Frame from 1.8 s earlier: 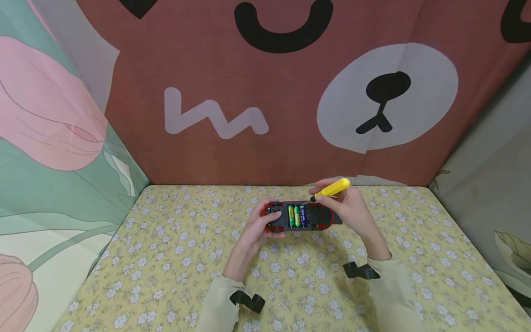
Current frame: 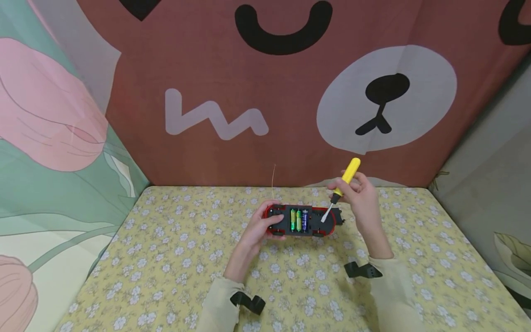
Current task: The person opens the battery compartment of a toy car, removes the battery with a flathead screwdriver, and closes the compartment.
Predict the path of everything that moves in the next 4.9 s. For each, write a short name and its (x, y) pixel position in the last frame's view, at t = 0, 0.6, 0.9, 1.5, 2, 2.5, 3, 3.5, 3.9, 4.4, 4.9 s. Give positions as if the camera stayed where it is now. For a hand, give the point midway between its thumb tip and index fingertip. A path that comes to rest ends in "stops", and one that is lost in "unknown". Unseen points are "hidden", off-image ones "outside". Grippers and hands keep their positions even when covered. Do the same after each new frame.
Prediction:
yellow-handled screwdriver: (343, 185) (354, 194) (367, 196) (374, 209) (374, 218) (372, 225) stops
right hand: (340, 175) (354, 183) (368, 186) (376, 200) (378, 209) (376, 215) (375, 217) (365, 196) (351, 190) (333, 192) (312, 201)

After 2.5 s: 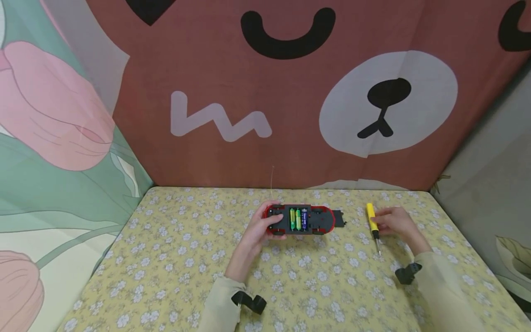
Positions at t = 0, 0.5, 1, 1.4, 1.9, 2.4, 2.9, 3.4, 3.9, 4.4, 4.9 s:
right hand: (377, 217) (377, 219) (367, 198) (353, 192) (335, 194) (314, 202) (300, 211) (296, 213) stops

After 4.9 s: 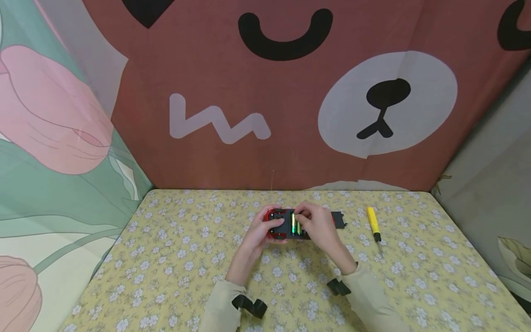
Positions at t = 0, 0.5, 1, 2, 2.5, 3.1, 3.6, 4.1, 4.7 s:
red toy car with black underside: (294, 224) (294, 223) (293, 223) (296, 221) (296, 222) (291, 220) (287, 219) (281, 217) (278, 216)
green AA battery: (293, 224) (294, 223) (293, 222) (310, 207) (320, 203) (325, 202) (326, 202) (328, 202) (326, 209)
green AA battery: (299, 227) (299, 228) (298, 227) (297, 221) (296, 221) (290, 219) (287, 219) (281, 217) (278, 216)
left hand: (285, 214) (284, 213) (284, 213) (282, 212) (281, 212) (276, 210) (273, 211) (266, 209) (264, 208)
right hand: (297, 216) (296, 217) (293, 214) (312, 199) (322, 193) (328, 191) (330, 192) (331, 194) (329, 199)

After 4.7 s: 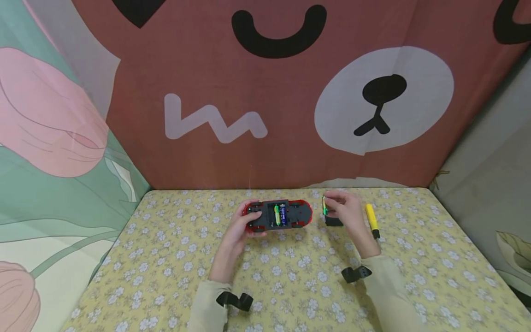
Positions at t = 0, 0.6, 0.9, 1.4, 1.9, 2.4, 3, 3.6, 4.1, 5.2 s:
green AA battery: (324, 207) (320, 214) (318, 217) (317, 223) (317, 226) (318, 229) (319, 231) (319, 230) (319, 230) hidden
right hand: (327, 196) (321, 205) (320, 208) (318, 214) (318, 218) (318, 221) (318, 225) (324, 212) (322, 197) (285, 210)

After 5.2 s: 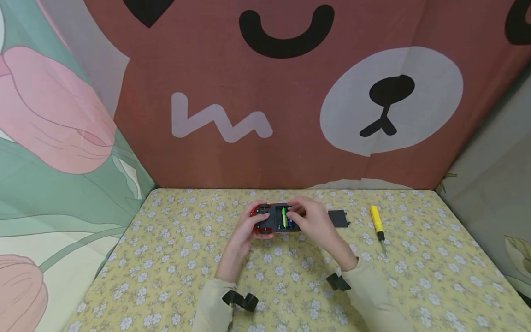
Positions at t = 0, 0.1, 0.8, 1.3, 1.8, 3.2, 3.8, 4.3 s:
right hand: (289, 210) (288, 212) (287, 221) (284, 222) (285, 223) (279, 226) (281, 221) (282, 220)

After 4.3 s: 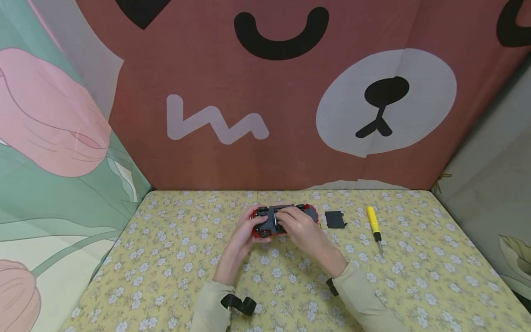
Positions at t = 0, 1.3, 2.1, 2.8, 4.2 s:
green AA battery: hidden (307, 201) (320, 198) (326, 197) (331, 203)
right hand: (279, 221) (310, 192) (323, 188) (330, 186) (335, 192)

